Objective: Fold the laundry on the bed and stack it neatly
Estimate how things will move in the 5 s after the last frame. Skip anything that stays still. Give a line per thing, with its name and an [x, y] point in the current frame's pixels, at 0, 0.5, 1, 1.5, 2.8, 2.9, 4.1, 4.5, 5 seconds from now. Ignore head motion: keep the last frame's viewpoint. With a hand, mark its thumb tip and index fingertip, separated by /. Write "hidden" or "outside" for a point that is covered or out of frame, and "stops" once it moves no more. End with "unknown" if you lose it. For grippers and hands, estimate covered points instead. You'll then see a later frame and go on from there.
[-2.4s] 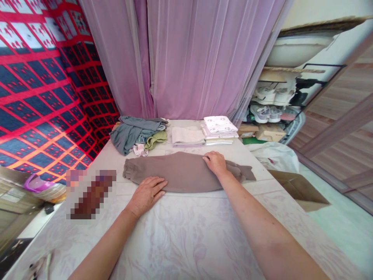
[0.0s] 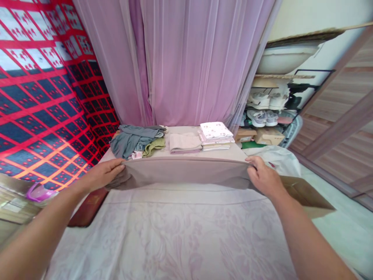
brown sweatpants: [186, 172] [184, 185] [185, 180] [185, 180] [185, 178] stops
left hand: [125, 167]/[129, 166] [143, 166]/[144, 166] [145, 162]/[144, 164] [170, 188]/[168, 174] [180, 206]/[181, 192] [181, 206]/[181, 192] [171, 197]/[173, 190] [166, 189]/[169, 184] [167, 186]/[167, 186]
right hand: [250, 167]/[245, 159] [226, 168]/[223, 168] [224, 163]/[223, 165] [204, 178]/[202, 170] [242, 171]/[246, 168] [246, 170]/[250, 168] [197, 191]/[191, 187] [199, 186]/[192, 183] [199, 182]/[192, 179]

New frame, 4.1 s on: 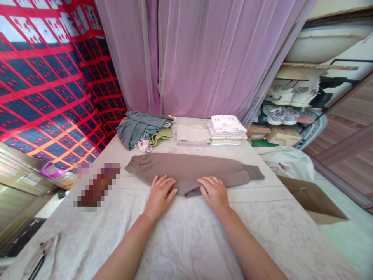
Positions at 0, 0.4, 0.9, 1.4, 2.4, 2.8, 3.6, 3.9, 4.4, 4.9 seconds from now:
left hand: [175, 189]/[177, 182] [171, 181]/[174, 175] [171, 177]/[172, 177] [172, 173]/[171, 174] [182, 172]/[181, 173] [182, 171]/[182, 172] [186, 176]/[187, 174] [186, 177]/[185, 174] [185, 179]/[186, 177] [186, 186]/[190, 179]
right hand: [202, 185]/[196, 181] [205, 180]/[198, 177] [205, 176]/[198, 173] [199, 185]/[192, 179] [185, 191]/[179, 183] [182, 190]/[180, 180] [186, 191]/[184, 181] [189, 190]/[186, 181] [205, 183]/[205, 185] [213, 189]/[210, 188]

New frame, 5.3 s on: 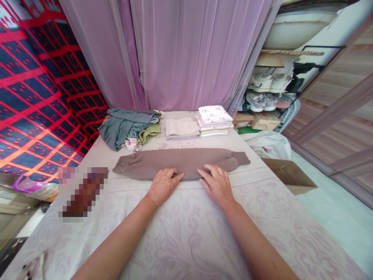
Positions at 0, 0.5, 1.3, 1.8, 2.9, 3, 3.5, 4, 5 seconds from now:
left hand: [178, 181]/[184, 175] [155, 182]/[159, 177] [175, 192]/[176, 174] [178, 196]/[180, 177] [190, 185]/[196, 177] [191, 184]/[196, 176] [191, 174]/[193, 173] [192, 180]/[196, 174] [193, 189]/[195, 175]
right hand: [203, 178]/[198, 171] [204, 181]/[197, 178] [202, 181]/[197, 179] [183, 167]/[180, 157] [220, 166]/[213, 163] [218, 171]/[212, 168] [214, 173]/[208, 169] [209, 176]/[204, 175] [211, 178]/[204, 176]

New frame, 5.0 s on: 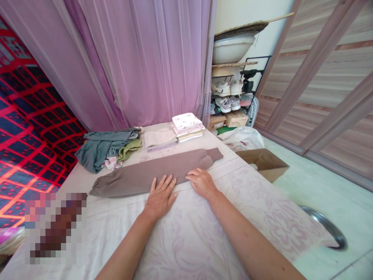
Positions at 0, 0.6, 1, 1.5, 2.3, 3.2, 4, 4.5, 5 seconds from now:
brown sweatpants: [161, 170] [158, 172] [161, 172] [161, 172] [165, 172] [167, 171] [167, 172] [178, 166] [180, 168]
left hand: [176, 194]/[177, 180] [176, 194]/[178, 181] [177, 196]/[178, 182] [177, 195]/[178, 180] [118, 181]/[114, 172] [108, 174]/[97, 172] [111, 168]/[104, 165] [154, 166]/[148, 152] [146, 192]/[139, 174]
right hand: [191, 180]/[185, 179] [182, 169]/[181, 161] [213, 154]/[217, 152] [214, 153]/[220, 155] [179, 165]/[177, 154] [149, 198]/[145, 187] [137, 184]/[135, 176] [160, 155]/[155, 159] [161, 167]/[162, 161]

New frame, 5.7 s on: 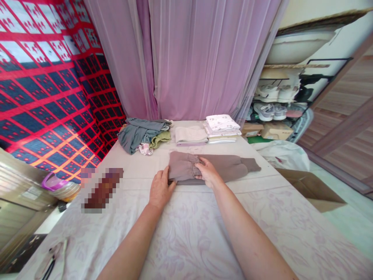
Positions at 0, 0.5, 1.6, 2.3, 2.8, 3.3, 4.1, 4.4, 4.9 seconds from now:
brown sweatpants: [211, 167] [211, 168] [192, 168] [199, 168] [212, 167] stops
left hand: [172, 180]/[170, 166] [170, 179]/[166, 174] [147, 170]/[144, 167] [161, 166]/[153, 158] [179, 176]/[177, 160] [170, 170]/[173, 164] [173, 179]/[175, 178] [174, 180]/[175, 181] [184, 167]/[184, 158]
right hand: [194, 163]/[196, 156] [188, 153]/[193, 145] [171, 180]/[164, 178] [167, 188]/[162, 184] [197, 158]/[193, 157] [190, 165]/[193, 155] [193, 162]/[196, 153] [195, 164]/[198, 154] [187, 165]/[186, 160]

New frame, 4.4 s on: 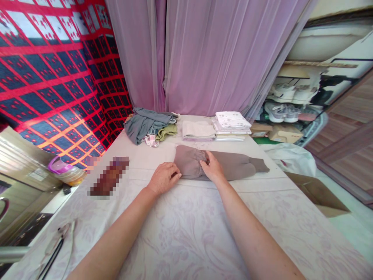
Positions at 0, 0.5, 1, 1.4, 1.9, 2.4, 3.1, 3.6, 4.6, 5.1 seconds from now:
brown sweatpants: [220, 164] [218, 164] [218, 166] [217, 165] [218, 164] [219, 165] [219, 165] [219, 164] [216, 164] [199, 161]
left hand: [179, 174]/[180, 175] [190, 162]/[190, 153] [190, 162]/[188, 153] [175, 175]/[176, 166] [176, 174]/[177, 166] [173, 175]/[180, 167] [188, 169]/[190, 160] [198, 163]/[199, 155] [205, 170]/[202, 158] [200, 157]/[200, 153]
right hand: [201, 160]/[205, 150] [193, 161]/[191, 155] [192, 162]/[190, 156] [194, 158]/[192, 154] [194, 172]/[189, 165] [196, 175]/[187, 169] [195, 178]/[188, 170] [205, 172]/[198, 164] [247, 158]/[248, 159] [209, 149]/[210, 143]

